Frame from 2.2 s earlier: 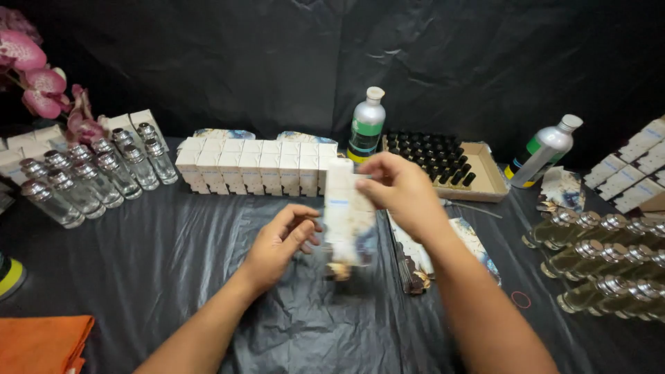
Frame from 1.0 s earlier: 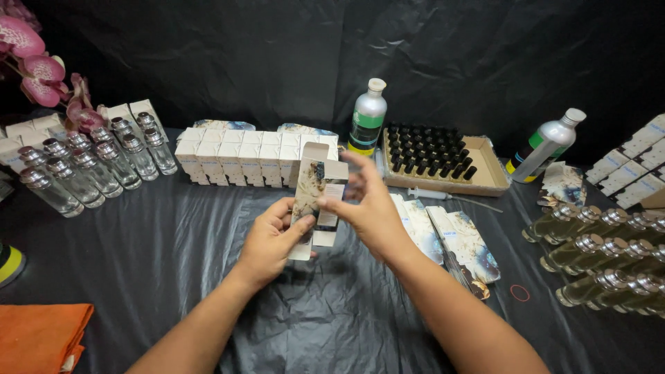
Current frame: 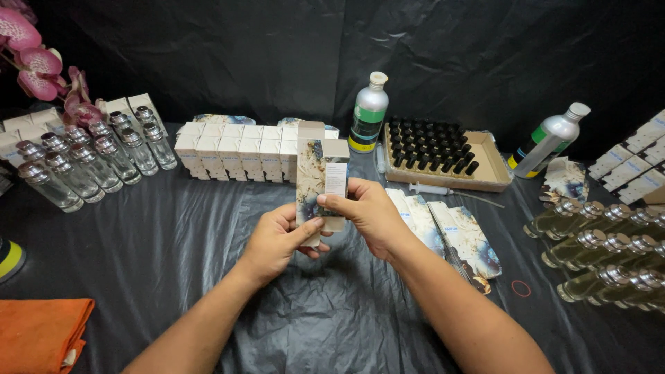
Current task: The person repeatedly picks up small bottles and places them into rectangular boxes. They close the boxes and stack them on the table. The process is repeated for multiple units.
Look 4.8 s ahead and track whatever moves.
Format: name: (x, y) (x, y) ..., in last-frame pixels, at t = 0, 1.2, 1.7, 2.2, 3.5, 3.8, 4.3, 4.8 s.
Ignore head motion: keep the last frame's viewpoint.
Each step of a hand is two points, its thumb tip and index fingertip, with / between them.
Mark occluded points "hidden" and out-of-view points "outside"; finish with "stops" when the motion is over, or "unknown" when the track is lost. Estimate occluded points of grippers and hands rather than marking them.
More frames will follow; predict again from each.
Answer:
white and blue marbled perfume box: (321, 183) (327, 192) (319, 171) (307, 207) (327, 234) (333, 242) stops
left hand: (325, 219)/(325, 220) (328, 231)/(327, 227) (291, 199)/(278, 182) (285, 199)/(287, 189) (327, 244)/(319, 198) (332, 252)/(327, 205) stops
right hand: (314, 200)/(319, 195) (323, 190)/(324, 183) (350, 163)/(347, 164) (308, 237)/(297, 190) (326, 199)/(330, 156) (331, 184)/(328, 180) (329, 189)/(328, 182) (331, 190)/(332, 180)

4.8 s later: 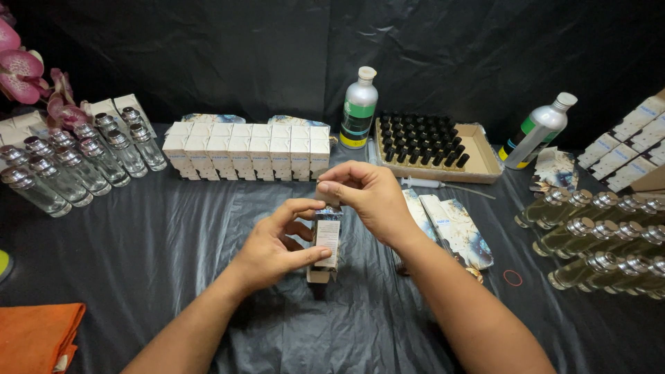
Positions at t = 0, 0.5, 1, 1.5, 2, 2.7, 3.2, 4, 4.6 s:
white and blue marbled perfume box: (325, 241) (326, 241) (320, 234) (315, 229) (299, 204) (321, 217) (315, 220) (326, 235) (327, 237)
left hand: (325, 253)/(321, 205) (325, 254)/(322, 207) (322, 247)/(315, 196) (314, 239)/(293, 188) (299, 213)/(281, 172) (310, 225)/(299, 180) (308, 225)/(297, 175) (321, 242)/(324, 204) (322, 243)/(325, 205)
right hand: (321, 187)/(322, 176) (321, 186)/(323, 177) (327, 173)/(319, 167) (318, 192)/(309, 187) (309, 231)/(308, 174) (316, 203)/(337, 135) (310, 204)/(309, 186) (322, 178)/(318, 174) (319, 189)/(318, 177)

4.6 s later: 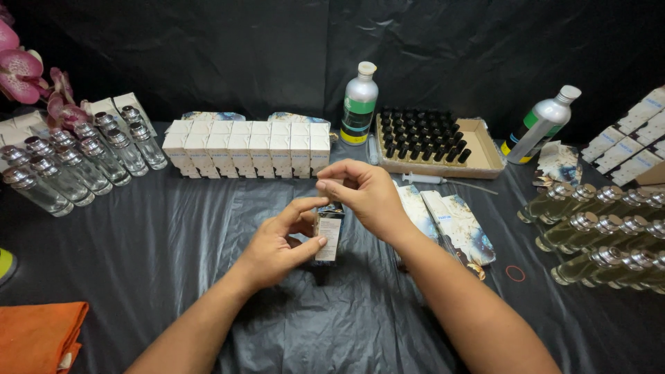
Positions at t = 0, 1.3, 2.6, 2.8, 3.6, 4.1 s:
white and blue marbled perfume box: (327, 234) (323, 234) (311, 216) (309, 213) (313, 216) (313, 220)
small glass bottle with black cap: (463, 157) (463, 157) (463, 157) (464, 150) (466, 121) (312, 182)
left hand: (323, 240)/(325, 202) (319, 240)/(322, 199) (302, 230)/(283, 171) (303, 231)/(289, 175) (313, 226)/(307, 193) (312, 228)/(312, 201)
right hand: (319, 186)/(318, 174) (325, 179)/(315, 169) (356, 153)/(359, 124) (424, 132)/(432, 115) (470, 116)/(477, 103) (321, 177)/(319, 163)

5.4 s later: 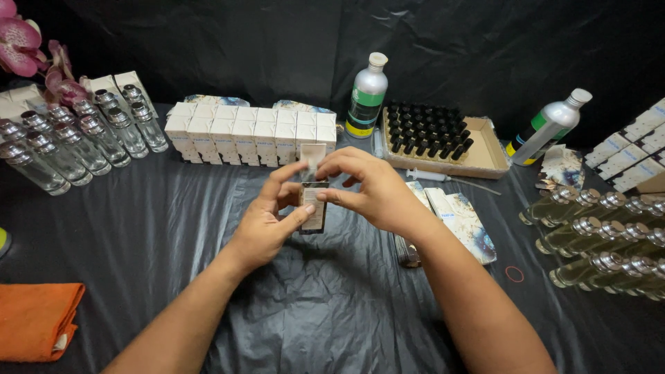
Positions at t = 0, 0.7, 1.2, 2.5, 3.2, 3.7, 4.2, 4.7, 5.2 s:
white and blue marbled perfume box: (313, 206) (317, 206) (317, 206) (302, 200) (187, 161) (182, 157) stops
left hand: (310, 208)/(306, 164) (313, 211)/(297, 174) (313, 210)/(297, 171) (297, 215)/(293, 172) (184, 169)/(173, 148) (187, 160)/(146, 141) (197, 171)/(157, 152) stops
right hand: (318, 194)/(319, 176) (325, 172)/(315, 166) (318, 181)/(310, 175) (321, 214)/(291, 187) (327, 201)/(323, 182) (327, 206)/(323, 188) stops

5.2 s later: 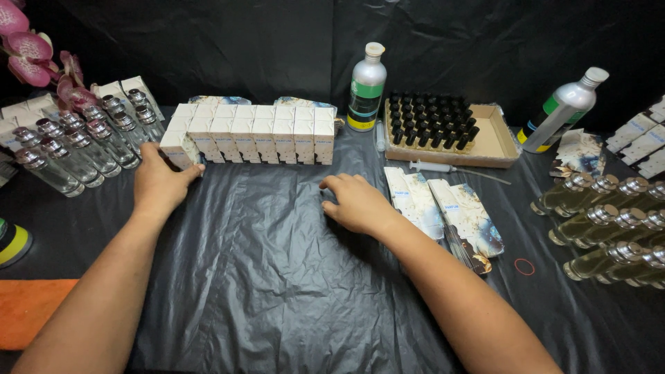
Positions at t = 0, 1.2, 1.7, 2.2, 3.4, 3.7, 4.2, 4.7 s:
white and blue marbled perfume box: (416, 204) (416, 204) (416, 204) (409, 198) (286, 165) (290, 160) (300, 156) (294, 145)
left hand: (198, 169)/(160, 150) (226, 171)/(182, 149) (316, 199)/(308, 181) (318, 206)/(314, 192) (295, 177)/(309, 163) (334, 223)/(325, 179) (330, 208)/(330, 213) (316, 189)/(319, 194)
right hand: (325, 203)/(323, 188) (368, 171)/(366, 154) (414, 189)/(412, 168) (409, 188)/(411, 162) (332, 162)/(330, 163) (330, 155)/(338, 148) (329, 149)/(367, 121) (307, 189)/(312, 183)

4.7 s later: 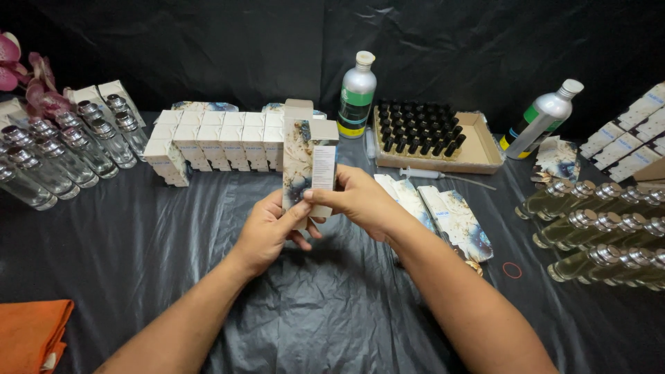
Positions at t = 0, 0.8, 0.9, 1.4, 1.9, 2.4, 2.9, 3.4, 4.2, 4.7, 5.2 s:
white and blue marbled perfume box: (310, 169) (317, 173) (313, 171) (319, 176) (320, 176) (329, 181) (311, 172) (305, 210) (308, 205) (317, 215) (334, 235)
left hand: (310, 200)/(313, 204) (317, 207)/(318, 211) (314, 204)/(315, 209) (318, 210)/(318, 214) (321, 210)/(320, 213) (326, 220)/(325, 220) (275, 180)/(273, 174) (281, 188)/(282, 182) (279, 185)/(278, 158) (310, 226)/(304, 177) (328, 242)/(327, 197)
right hand: (302, 200)/(306, 194) (305, 198)/(308, 187) (302, 206)/(307, 198) (305, 208)/(309, 197) (305, 205)/(309, 196) (325, 162)/(330, 160) (329, 153)/(375, 96) (299, 227)/(286, 176) (303, 218)/(304, 175) (317, 186)/(323, 159) (322, 164)/(318, 167)

